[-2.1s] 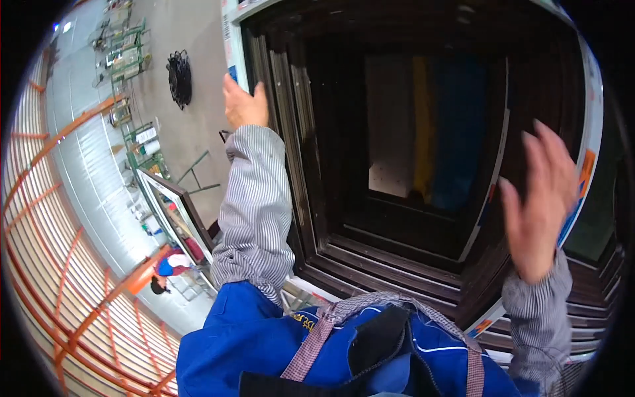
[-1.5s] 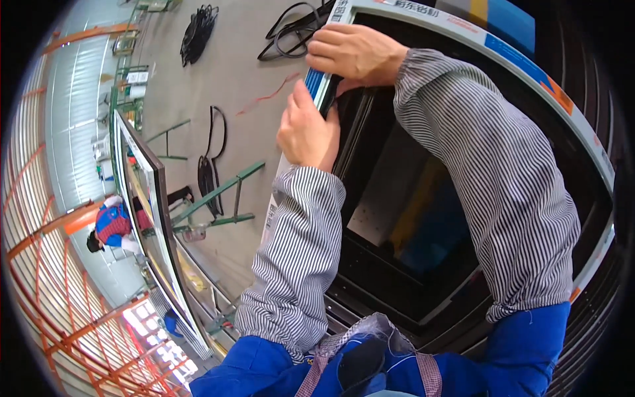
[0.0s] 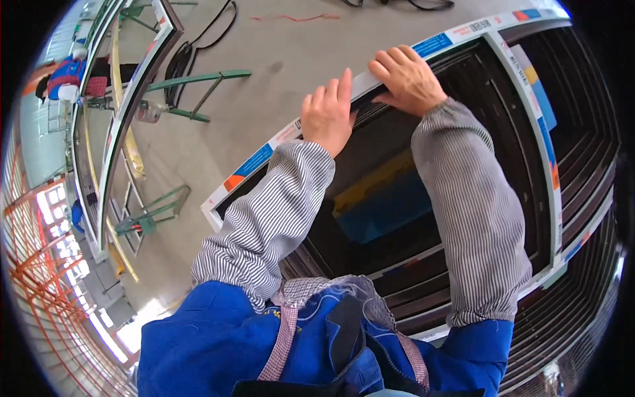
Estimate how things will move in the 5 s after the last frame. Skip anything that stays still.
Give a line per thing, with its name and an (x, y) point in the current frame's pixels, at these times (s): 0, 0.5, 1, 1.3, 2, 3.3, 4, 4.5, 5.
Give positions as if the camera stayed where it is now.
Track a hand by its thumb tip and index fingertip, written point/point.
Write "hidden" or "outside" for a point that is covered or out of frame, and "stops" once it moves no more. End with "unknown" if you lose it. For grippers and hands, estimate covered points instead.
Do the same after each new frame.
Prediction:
left hand: (350, 111)/(345, 72) (340, 121)/(329, 85) (297, 154)/(285, 117) (269, 180)/(252, 149) (278, 165)/(264, 141) (216, 189)/(196, 170) (213, 192)/(197, 173) (211, 190)/(198, 172) (207, 188)/(197, 171)
right hand: (378, 96)/(370, 67) (362, 106)/(358, 75) (339, 122)/(329, 95) (308, 147)/(292, 125) (299, 152)/(283, 130) (263, 174)/(247, 158) (246, 186)/(230, 173) (227, 191)/(224, 184) (224, 191)/(222, 183)

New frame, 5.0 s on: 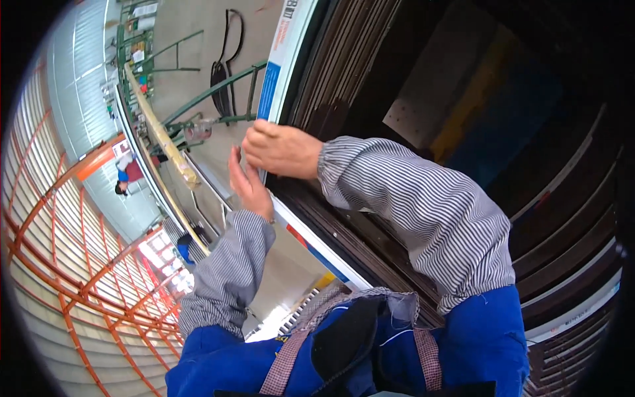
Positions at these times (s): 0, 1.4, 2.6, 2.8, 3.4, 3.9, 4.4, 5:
left hand: (249, 160)/(235, 146) (324, 21)/outside (288, 12)/outside (284, 58)/(241, 14) (281, 113)/(237, 81) (272, 108)/(233, 79) (384, 308)/(404, 295) (398, 325)/(421, 320)
right hand: (264, 154)/(258, 145) (345, 5)/outside unknown

